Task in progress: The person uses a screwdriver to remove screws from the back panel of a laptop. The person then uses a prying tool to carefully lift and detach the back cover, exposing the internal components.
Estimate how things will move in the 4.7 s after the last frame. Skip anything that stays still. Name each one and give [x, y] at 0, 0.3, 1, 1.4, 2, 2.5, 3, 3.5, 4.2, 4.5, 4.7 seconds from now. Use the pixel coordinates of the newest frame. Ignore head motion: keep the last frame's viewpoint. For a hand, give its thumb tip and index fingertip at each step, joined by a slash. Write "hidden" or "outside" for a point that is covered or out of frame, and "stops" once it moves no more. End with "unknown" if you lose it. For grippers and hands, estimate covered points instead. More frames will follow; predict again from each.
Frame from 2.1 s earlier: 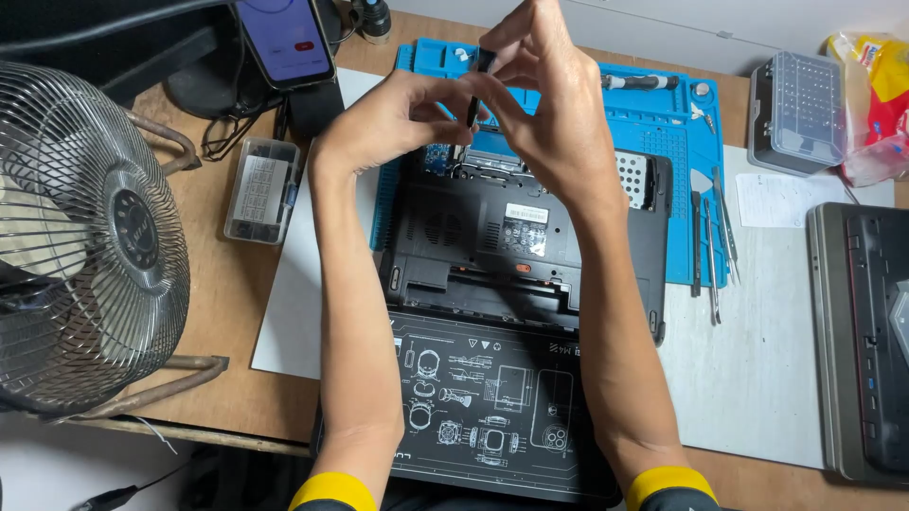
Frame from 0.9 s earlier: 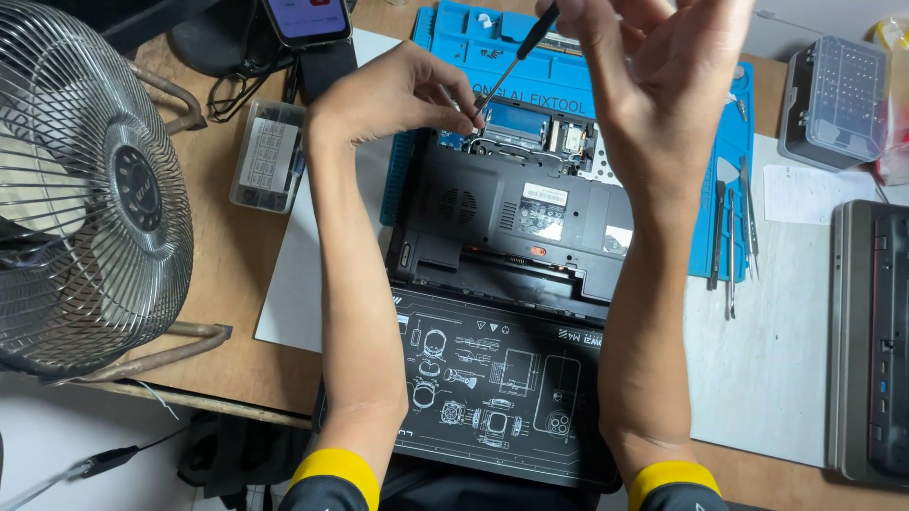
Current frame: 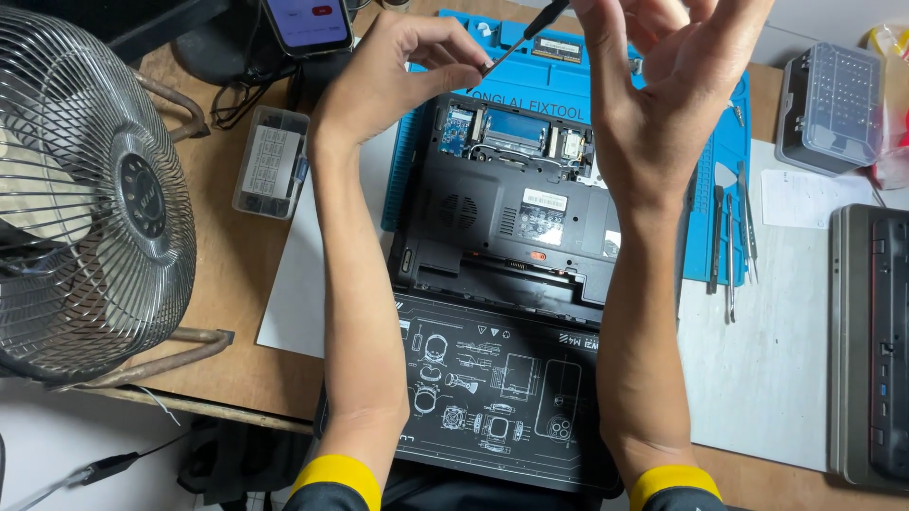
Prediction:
black precision screwdriver with blue cap: [527, 35] [525, 37] [525, 41] [566, 70] [621, 95] [595, 95] [539, 51] [624, 99] [629, 231] [576, 210] [545, 204]
left hand: [485, 74]/[490, 71] [488, 79]/[492, 76] [496, 76]/[498, 78] [557, 80]/[567, 68] [631, 121]/[612, 117] [598, 125]/[586, 124] [543, 67]/[545, 68] [630, 123]/[627, 122] [618, 255]/[610, 253] [573, 240]/[558, 230] [542, 229]/[547, 218]
right hand: outside outside outside outside [668, 18]/[714, 13] [619, 44]/[667, 26] [574, 18]/[596, 14] [664, 26]/[709, 8] [649, 223]/[697, 177] [605, 202]/[657, 165] [566, 198]/[606, 162]

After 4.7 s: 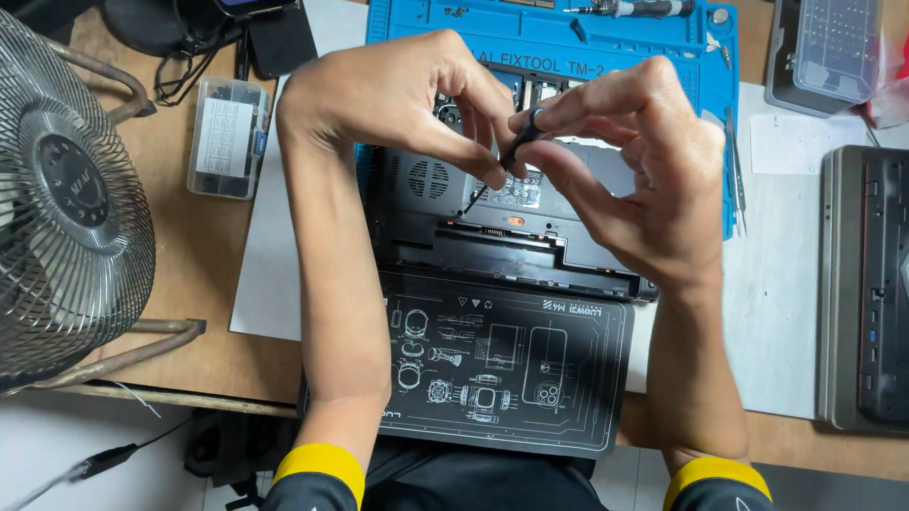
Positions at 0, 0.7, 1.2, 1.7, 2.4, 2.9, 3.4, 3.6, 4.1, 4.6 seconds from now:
black precision screwdriver with blue cap: [504, 163] [490, 163] [484, 166] [465, 179] [469, 181] [469, 180] [439, 36] [387, 5] [388, 20] [379, 32]
left hand: [503, 191]/[510, 180] [492, 187]/[495, 181] [487, 188]/[484, 185] [424, 177]/[461, 138] [418, 172]/[459, 128] [418, 174]/[460, 130] [444, 83]/[458, 44] [409, 34]/[415, 19] [390, 50]/[416, 45] [388, 62]/[412, 53]
right hand: [525, 155]/[565, 110] [503, 163]/[545, 125] [488, 168]/[527, 135] [457, 188]/[485, 156] [455, 201]/[482, 159] [461, 193]/[481, 167] [434, 23]/outside outside outside outside

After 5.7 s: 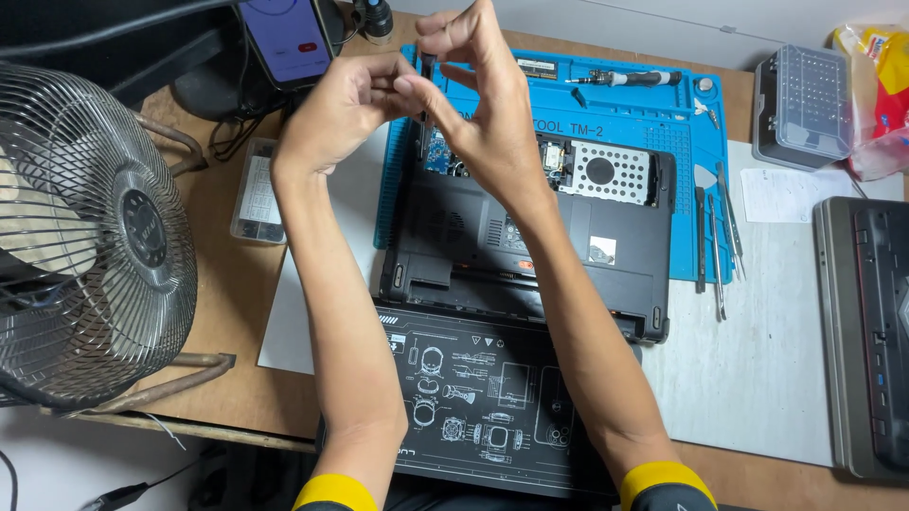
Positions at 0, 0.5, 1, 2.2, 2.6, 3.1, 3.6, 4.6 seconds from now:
black precision screwdriver with blue cap: [425, 102] [421, 93] [416, 95] [422, 89] [453, 67] [484, 51] [696, 56] [763, 105]
left hand: [431, 101]/[417, 102] [441, 104]/[442, 93] [431, 103]/[433, 109] [438, 152]/[420, 118] [429, 137]/[426, 135] [437, 128]/[435, 125] [554, 106]/[556, 91] [539, 103]/[536, 91]
right hand: [404, 73]/[430, 54] [419, 63]/[424, 44] [408, 73]/[417, 42] [423, 66]/[433, 25] [477, 36]/outside [534, 16]/outside [801, 2]/outside [833, 58]/[866, 44]

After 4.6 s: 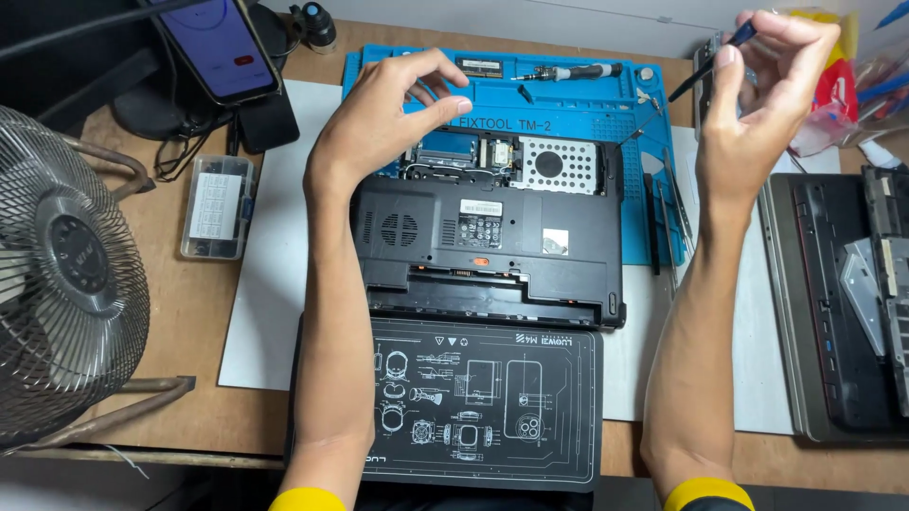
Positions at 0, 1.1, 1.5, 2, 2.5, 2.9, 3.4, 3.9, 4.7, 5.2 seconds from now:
black precision screwdriver with blue cap: [677, 92] [669, 97] [669, 94] [668, 99] [672, 99] [671, 98] [677, 110] [683, 132] [682, 134] [679, 146]
left hand: [467, 104]/[464, 92] [446, 102]/[445, 89] [424, 96]/[421, 81] [438, 103]/[434, 85] [433, 104]/[430, 85] [431, 105]/[430, 84] [433, 107]/[430, 85] [451, 115]/[448, 91] [540, 161]/[537, 138] [561, 176]/[557, 156]
right hand: [735, 44]/[759, 28] [710, 42]/[753, 43] [727, 49]/[753, 35] [697, 43]/[755, 43] [698, 44]/[758, 44] [697, 44]/[753, 42] [714, 59]/[754, 36] [710, 84]/[732, 64] [706, 92]/[725, 95] [680, 123]/[717, 102]

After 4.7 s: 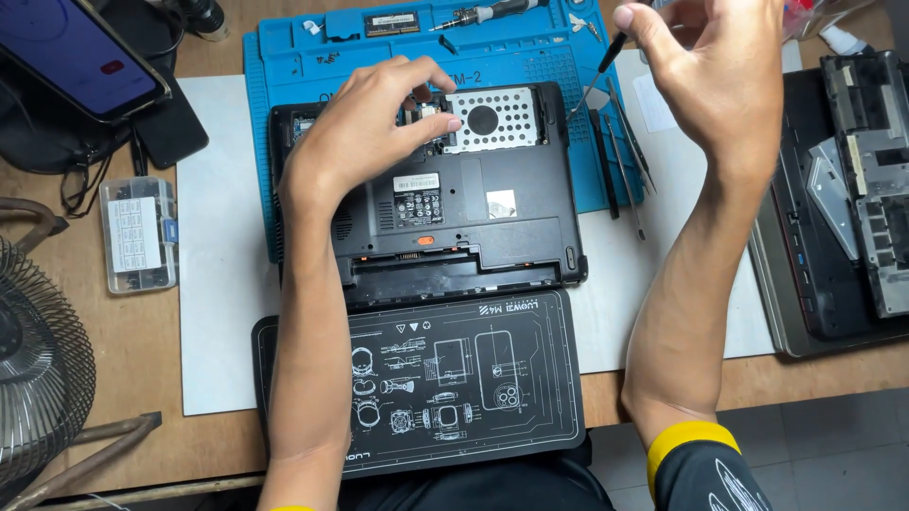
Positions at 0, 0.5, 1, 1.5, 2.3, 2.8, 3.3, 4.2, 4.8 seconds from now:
black precision screwdriver with blue cap: [605, 62] [601, 78] [596, 80] [599, 79] [579, 76] [579, 73] [565, 61] [346, 138] [320, 155]
left hand: [456, 123]/[451, 96] [483, 135]/[479, 112] [474, 129]/[468, 107] [447, 117]/[444, 91] [284, 83]/[281, 58] [279, 87]/[274, 60] [305, 92]/[309, 54] [318, 131]/[338, 93] [314, 140]/[337, 112]
right hand: [622, 7]/[642, 7] [597, 50]/[631, 18] [603, 42]/[621, 29] [610, 40]/[626, 21] [572, 41]/[628, 5] [591, 38]/[601, 25] [585, 3]/outside [377, 134]/[370, 116] [338, 149]/[332, 140]

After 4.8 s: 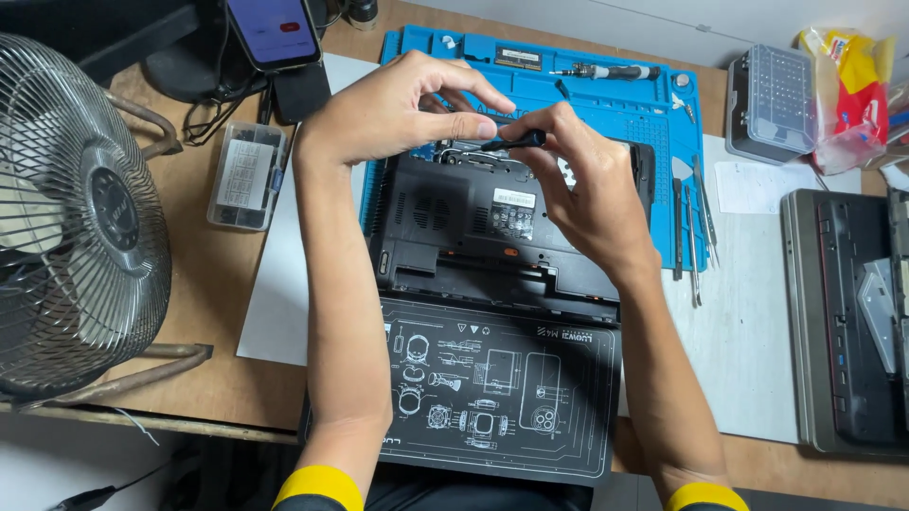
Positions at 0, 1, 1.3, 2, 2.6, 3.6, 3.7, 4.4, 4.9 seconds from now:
black precision screwdriver with blue cap: [493, 146] [459, 88] [459, 82] [467, 85] [464, 90] [464, 93] [463, 93] [478, 88] [523, 92]
left hand: [495, 133]/[513, 116] [455, 91]/[471, 88] [472, 99]/[469, 94] [486, 100]/[485, 89] [475, 95]/[453, 98] [473, 121]/[485, 92] [467, 116]/[489, 100] [478, 112]/[479, 108] [525, 116]/[538, 108]
right hand: [515, 145]/[513, 136] [433, 61]/[470, 39] [458, 48]/[467, 33] [468, 49]/[487, 35] [457, 59]/[478, 34] [473, 55]/[485, 38] [465, 59]/[480, 38] [487, 50]/[508, 29] [554, 40]/[590, 21]

